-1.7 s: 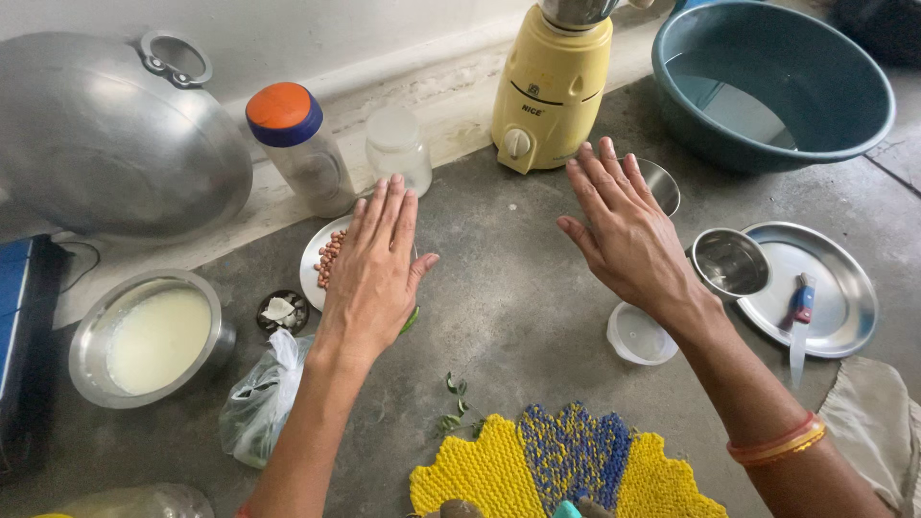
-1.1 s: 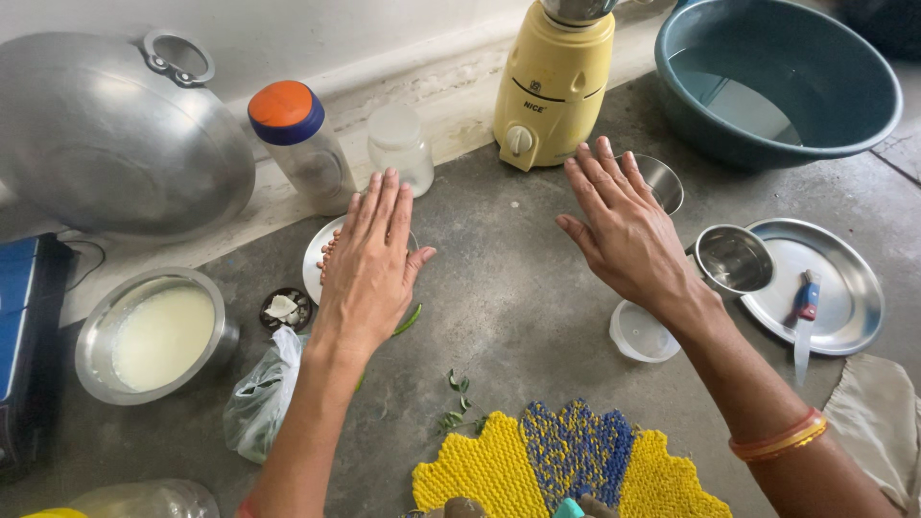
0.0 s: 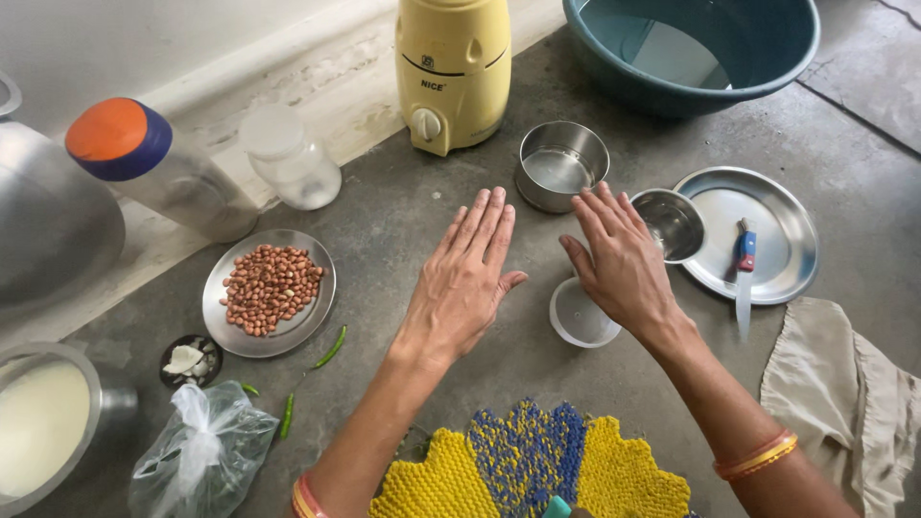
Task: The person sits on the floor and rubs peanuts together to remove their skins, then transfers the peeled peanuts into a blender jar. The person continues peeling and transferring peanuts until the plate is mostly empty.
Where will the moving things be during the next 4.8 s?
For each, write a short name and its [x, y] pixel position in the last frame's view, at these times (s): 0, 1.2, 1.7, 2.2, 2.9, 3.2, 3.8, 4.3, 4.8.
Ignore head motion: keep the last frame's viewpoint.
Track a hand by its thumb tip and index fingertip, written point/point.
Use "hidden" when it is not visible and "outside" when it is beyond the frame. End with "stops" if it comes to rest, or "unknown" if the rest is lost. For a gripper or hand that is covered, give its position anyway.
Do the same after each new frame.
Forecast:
steel blender jar with white handle: [668, 226] [438, 208] [438, 208] [438, 208] [438, 208] [429, 224] [450, 243] [419, 222] [400, 174]
large steel plate: [741, 235] [741, 235] [718, 223] [607, 234] [569, 254] stops
small steel plate: [269, 292] [269, 292] [269, 292] [269, 292] [269, 292] [269, 292] [269, 292] [269, 292] [298, 302]
pile of peanuts: [271, 288] [271, 288] [271, 288] [271, 288] [271, 288] [271, 288] [271, 288] [271, 288] [296, 295]
left hand: [529, 275]/[509, 203] [476, 261]/[454, 200] [576, 263]/[566, 199] [651, 339]/[679, 330] [431, 228]/[434, 210] [393, 238]/[383, 220] [409, 257]/[397, 217] [360, 255]/[363, 251] [357, 317]/[357, 305]
right hand: [565, 243]/[580, 201] [512, 224]/[509, 202] [618, 240]/[647, 212] [528, 264]/[536, 230] [471, 227]/[458, 168] [456, 254]/[437, 235] [435, 275]/[424, 269] [410, 280]/[404, 251] [485, 268]/[498, 234]

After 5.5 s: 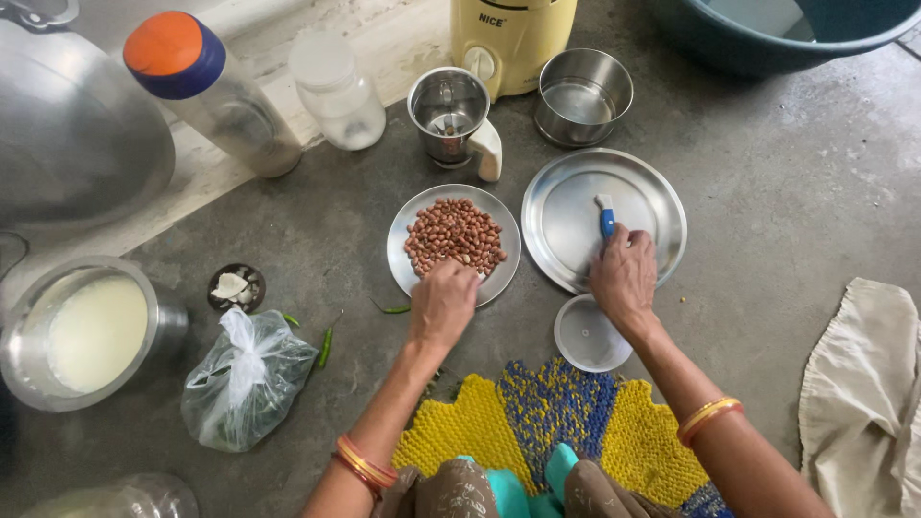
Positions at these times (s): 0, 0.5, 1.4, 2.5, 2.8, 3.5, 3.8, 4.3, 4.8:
large steel plate: [603, 223] [603, 223] [603, 223] [603, 223] [603, 223] [603, 223] [603, 223] [583, 250] [586, 250]
knife with blue and red handle: [609, 233] [499, 310] [506, 341] [506, 341] [506, 341] [519, 320] [451, 262] [442, 251] [442, 251]
small steel plate: [453, 248] [450, 253] [567, 245] [539, 247] [556, 239] [737, 207] [742, 190] stops
pile of peanuts: [453, 239] [449, 247] [566, 239] [617, 216] [617, 216] [617, 216] [617, 216] [594, 247] [587, 233]
clear plastic lid: [593, 332] [593, 332] [593, 332] [593, 332] [593, 332] [593, 332] [593, 332] [707, 316] [725, 287]
left hand: [477, 278]/[473, 277] [389, 264]/[377, 254] [514, 248]/[507, 260] [499, 221]/[497, 232] [502, 216]/[503, 224] [514, 323]/[508, 303] [482, 247]/[489, 232] [547, 298]/[556, 290] [570, 243]/[587, 227]
right hand: [602, 256]/[620, 224] [513, 306]/[497, 305] [635, 230]/[632, 221] [580, 270]/[555, 238] [616, 249]/[613, 246] [734, 251]/[724, 248] [636, 288]/[654, 290] [725, 288]/[735, 261] [599, 258]/[592, 226]

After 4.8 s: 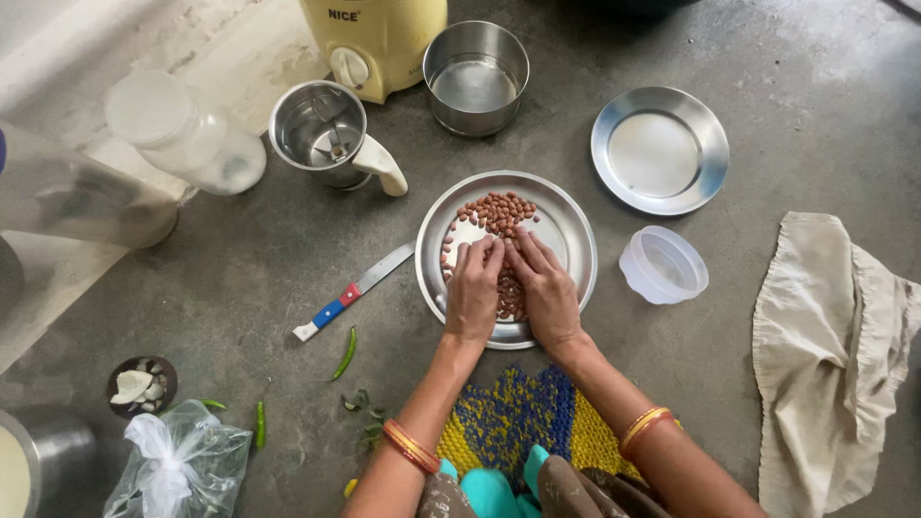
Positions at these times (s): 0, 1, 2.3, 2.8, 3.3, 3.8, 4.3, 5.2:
pile of peanuts: [501, 250] [506, 266] [496, 260] [493, 263] [490, 266] [500, 274] [498, 262] [498, 270]
left hand: [490, 258]/[503, 237] [474, 240]/[486, 216] [456, 224]/[462, 198] [466, 216]/[477, 192] [457, 216]/[492, 210] [455, 249]/[472, 225] [486, 222]/[504, 202] [442, 261]/[449, 234]
right hand: [522, 270]/[506, 239] [487, 320]/[531, 234] [512, 213]/[507, 194] [479, 217]/[473, 217] [477, 219]/[469, 245] [531, 251]/[520, 242] [497, 234]/[496, 234] [492, 235]/[487, 228]

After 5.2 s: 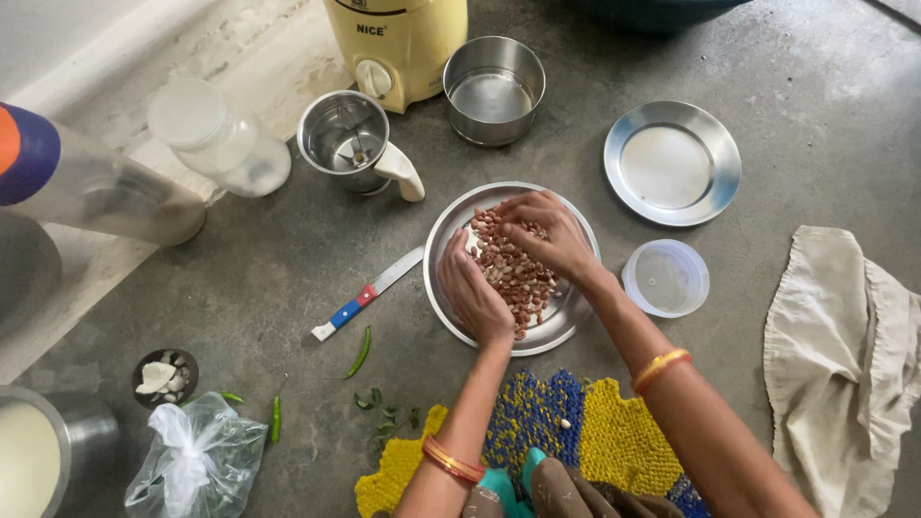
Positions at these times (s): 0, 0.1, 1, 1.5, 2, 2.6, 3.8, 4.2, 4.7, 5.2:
left hand: [460, 256]/[466, 231] [475, 275]/[463, 247] [501, 230]/[503, 223] [486, 215]/[502, 242] [495, 234]/[503, 227] [498, 237]/[496, 260] [486, 209]/[499, 208] [477, 253]/[493, 238] [480, 235]/[492, 239] [487, 293]/[491, 259]
right hand: [507, 234]/[502, 228] [511, 220]/[500, 205] [516, 224]/[518, 224] [512, 215]/[510, 250] [518, 232]/[507, 230] [525, 228]/[529, 245] [515, 215]/[505, 203] [535, 268]/[515, 238] [514, 250]/[514, 237] [551, 318]/[546, 279]

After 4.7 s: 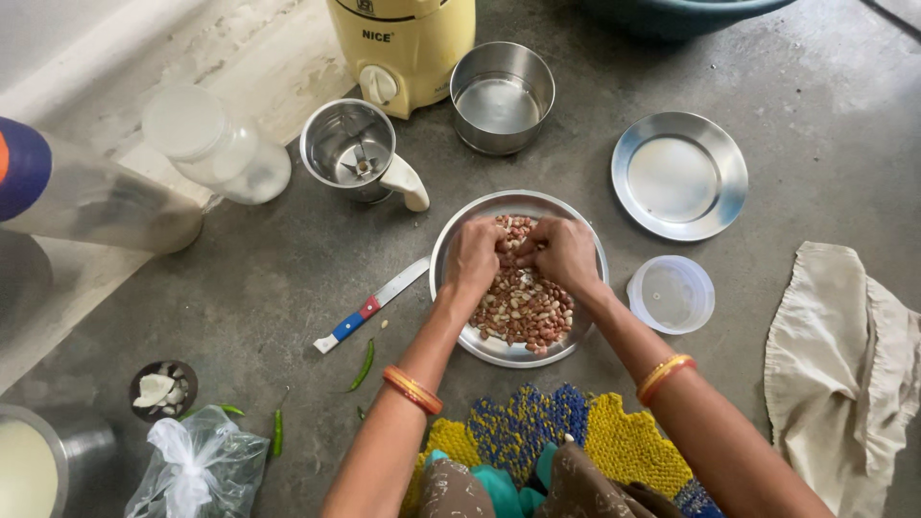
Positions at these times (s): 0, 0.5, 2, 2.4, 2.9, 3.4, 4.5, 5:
pile of peanuts: [520, 286] [525, 267] [518, 251] [522, 248] [518, 253] [505, 275] stops
left hand: [489, 241]/[500, 246] [494, 302]/[500, 268] [443, 272]/[437, 234] [399, 283]/[399, 269] [381, 316]/[380, 306] [414, 296]/[415, 284] [246, 488]/[247, 480] [467, 306]/[467, 289]
right hand: [524, 258]/[524, 245] [561, 331]/[556, 290] [466, 328]/[452, 297] [463, 277]/[472, 268] [467, 238]/[489, 277] [447, 274]/[436, 255] [355, 361]/[344, 350] [536, 405]/[538, 395]

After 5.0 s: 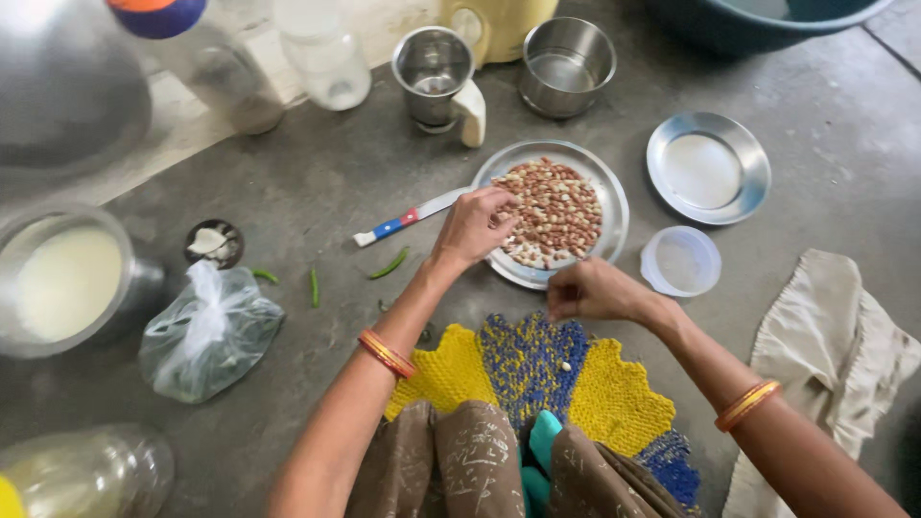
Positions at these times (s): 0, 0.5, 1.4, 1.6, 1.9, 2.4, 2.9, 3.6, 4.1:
left hand: [510, 219]/[514, 204] [510, 220]/[512, 216] [523, 194]/[528, 198] [511, 164]/[523, 170] [518, 170]/[517, 160] [520, 175]/[514, 171] [523, 156]/[522, 164] [490, 148]/[522, 159] [503, 165]/[515, 160]
right hand: [554, 318]/[557, 311] [591, 273]/[582, 268] [602, 182]/[593, 171] [577, 199]/[566, 190] [587, 170]/[584, 167] [568, 187]/[576, 183] [535, 151]/[533, 148] [549, 169]/[549, 155] [559, 219]/[555, 201]

